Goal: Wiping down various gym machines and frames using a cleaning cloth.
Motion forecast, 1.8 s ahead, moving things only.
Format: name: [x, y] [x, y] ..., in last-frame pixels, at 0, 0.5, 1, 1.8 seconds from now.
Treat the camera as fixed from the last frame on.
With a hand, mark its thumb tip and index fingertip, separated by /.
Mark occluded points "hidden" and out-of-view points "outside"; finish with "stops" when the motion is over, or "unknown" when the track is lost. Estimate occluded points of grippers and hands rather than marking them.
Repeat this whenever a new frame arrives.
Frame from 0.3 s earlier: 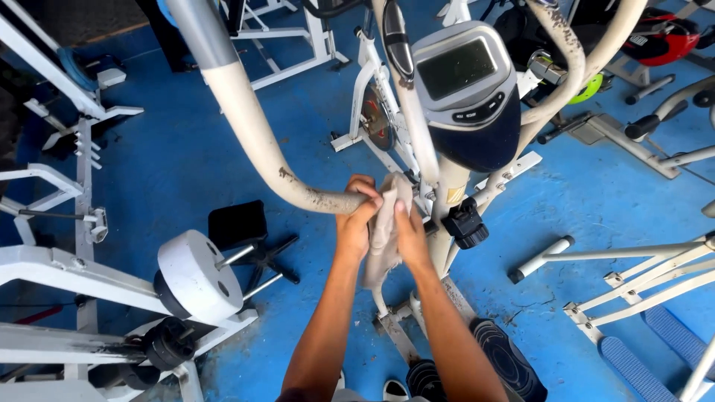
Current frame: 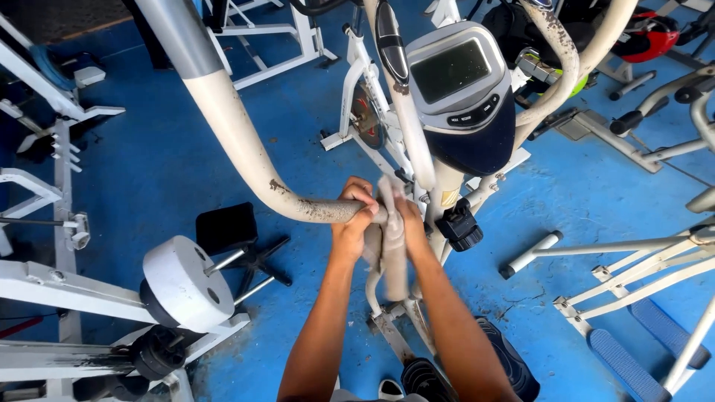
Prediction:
beige cleaning cloth: [390, 237] [382, 220] [462, 241] [385, 15]
right hand: [394, 198]/[389, 195] [383, 210]/[382, 199] [510, 211]/[470, 202] [375, 59]/outside

